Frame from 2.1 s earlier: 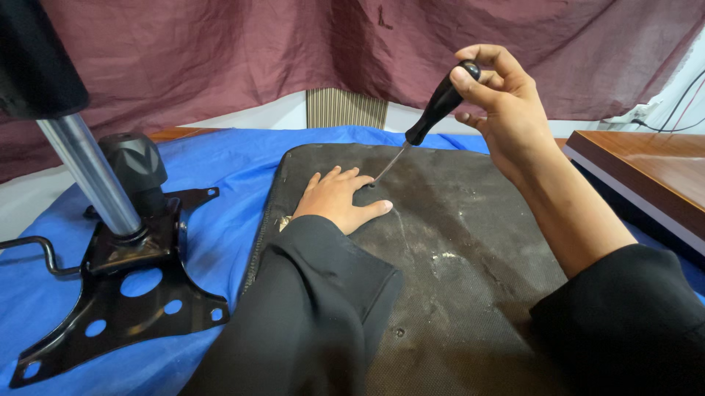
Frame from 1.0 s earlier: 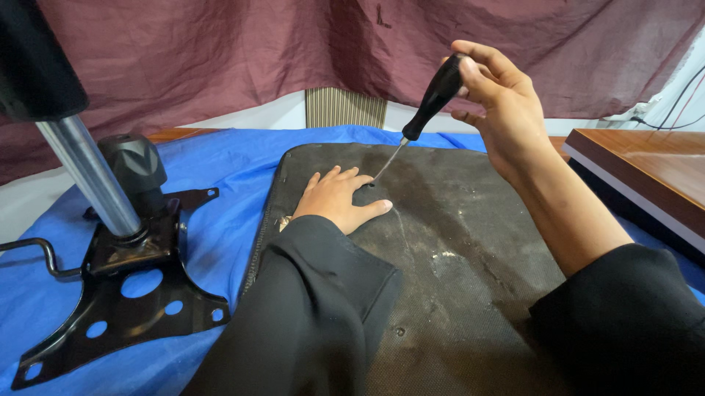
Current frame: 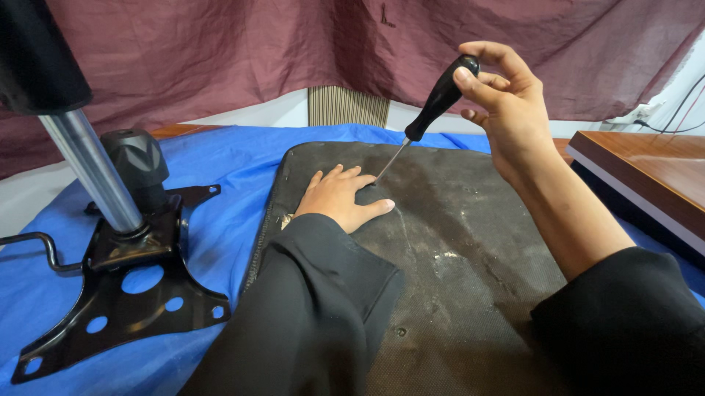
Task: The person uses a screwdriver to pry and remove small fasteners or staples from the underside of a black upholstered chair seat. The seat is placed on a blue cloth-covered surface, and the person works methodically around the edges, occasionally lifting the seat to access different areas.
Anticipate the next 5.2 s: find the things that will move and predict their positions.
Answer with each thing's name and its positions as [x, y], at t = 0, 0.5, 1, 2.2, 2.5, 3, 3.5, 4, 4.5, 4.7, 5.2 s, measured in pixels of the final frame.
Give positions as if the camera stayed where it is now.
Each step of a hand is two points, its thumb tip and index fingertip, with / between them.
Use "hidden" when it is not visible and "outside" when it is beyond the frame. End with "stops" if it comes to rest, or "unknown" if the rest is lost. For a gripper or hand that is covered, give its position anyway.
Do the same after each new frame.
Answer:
black-handled screwdriver: [422, 123] [422, 123] [421, 122] [418, 120] [417, 122] [412, 111] [345, 116] [295, 118] [281, 115] stops
left hand: [389, 208]/[371, 178] [384, 203]/[370, 177] [384, 202]/[368, 176] [382, 203]/[367, 177] [380, 205]/[366, 179] [384, 245]/[362, 204] [330, 248]/[286, 195] [278, 188]/[291, 175] [281, 175]/[292, 166] [292, 169]/[301, 160] [292, 170]/[292, 172]
right hand: [459, 75]/[463, 51] [461, 75]/[467, 48] [468, 72]/[465, 44] [459, 71]/[454, 45] [451, 77]/[451, 54] [416, 94]/[439, 36] [363, 77]/[372, 63] [300, 80]/[305, 34] [273, 86]/[296, 18] [278, 87]/[298, 22] [280, 86]/[280, 8]

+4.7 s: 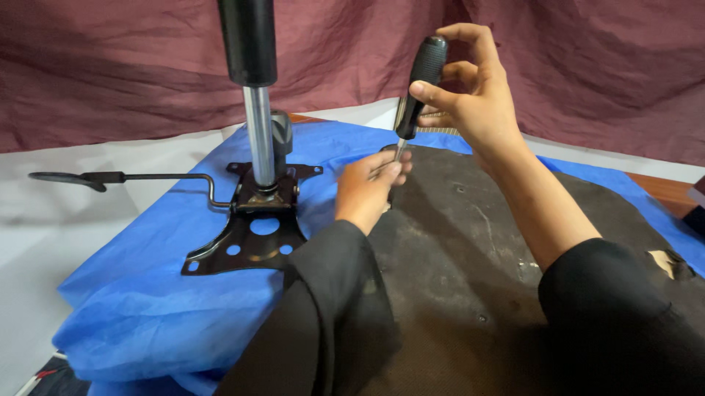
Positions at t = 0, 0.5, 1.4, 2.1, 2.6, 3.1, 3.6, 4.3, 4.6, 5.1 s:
black-handled screwdriver: [410, 119] [409, 116] [420, 116] stops
left hand: [400, 165]/[408, 158] [400, 166]/[398, 168] [406, 153]/[404, 158] [412, 155]/[412, 157] [419, 150]/[414, 152] [412, 155]/[410, 154] [414, 149]/[414, 159] [410, 149]/[415, 142] [398, 150]/[411, 142] [383, 155]/[398, 147]
right hand: [414, 91]/[442, 38] [418, 90]/[433, 26] [449, 57]/[452, 25] [458, 55]/[456, 27] [445, 66]/[448, 39] [461, 56]/[464, 14] [457, 57]/[463, 18] [444, 69]/[461, 22] [445, 68]/[460, 28] [456, 59]/[459, 24]

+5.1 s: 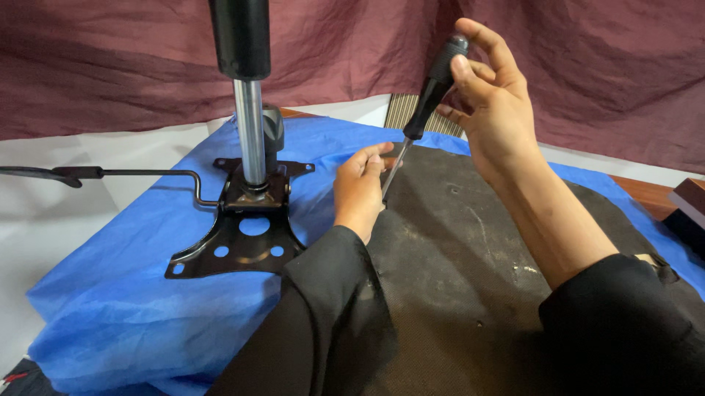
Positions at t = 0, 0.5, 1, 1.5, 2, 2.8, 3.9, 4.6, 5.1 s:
left hand: [376, 154]/[391, 146] [338, 144]/[353, 138] [341, 145]/[357, 140] [340, 145]/[358, 139] [342, 145]/[360, 141] [345, 147]/[364, 143] stops
right hand: [455, 59]/[459, 23] [467, 51]/[457, 31] [461, 51]/[461, 25] [467, 55]/[459, 30] [455, 55]/[463, 27] [459, 55]/[463, 25] [463, 58]/[466, 16] [454, 59]/[461, 13] [462, 45]/[455, 22]

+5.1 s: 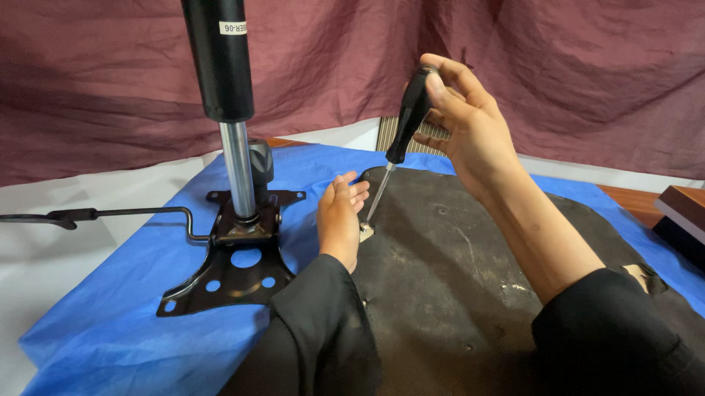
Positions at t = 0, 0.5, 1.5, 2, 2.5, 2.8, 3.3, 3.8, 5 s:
black-handled screwdriver: [400, 146] [399, 150] [394, 146] [393, 146] [390, 145] [393, 147] [385, 145] [381, 148] [394, 148]
right hand: [433, 84]/[426, 63] [422, 91]/[428, 61] [421, 89]/[419, 63] [426, 89]/[426, 61] [422, 86]/[413, 56] [426, 87]/[422, 58] [418, 88]/[408, 65] [396, 95]/[397, 65] [431, 90]/[429, 72]

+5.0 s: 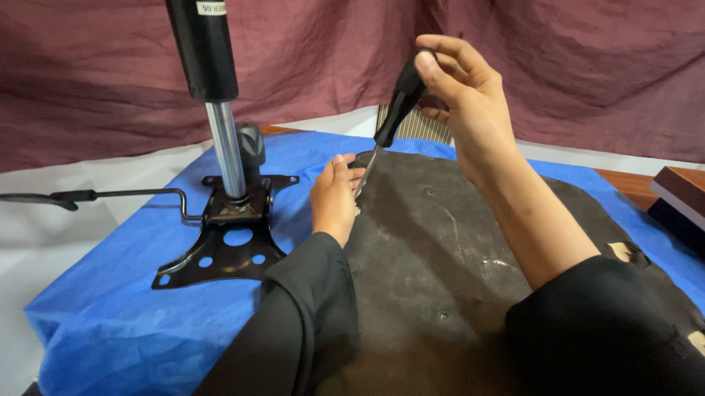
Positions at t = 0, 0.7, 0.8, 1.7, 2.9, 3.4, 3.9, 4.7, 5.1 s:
right hand: [426, 66]/[424, 48] [421, 67]/[413, 38] [414, 68]/[414, 41] [413, 77]/[414, 37] [413, 77]/[418, 36] [421, 81]/[420, 42] [409, 76]/[416, 37] [408, 82]/[416, 42] [409, 80]/[412, 45]

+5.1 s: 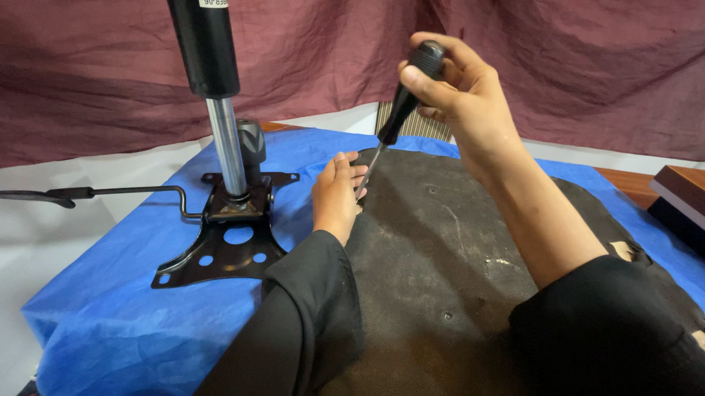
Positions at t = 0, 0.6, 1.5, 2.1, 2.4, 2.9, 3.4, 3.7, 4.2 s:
black-handled screwdriver: [393, 124] [395, 123] [397, 120] [448, 176] [495, 232] [555, 230] stops
small metal screw: hidden hidden hidden [365, 187] [401, 184] [515, 187] [625, 200] [704, 209] hidden
left hand: [340, 155]/[358, 156] [352, 207]/[365, 172] [367, 200]/[362, 173] [361, 190]/[369, 168] [402, 192]/[401, 166] [522, 190]/[509, 169] [560, 204]/[547, 187] [545, 216]/[554, 196] [549, 225]/[569, 208]
right hand: [410, 77]/[413, 41] [417, 72]/[420, 32] [432, 57]/[440, 25] [490, 117]/[484, 126] [484, 165]/[480, 166] [519, 200]/[511, 183] [562, 213]/[565, 203] outside outside

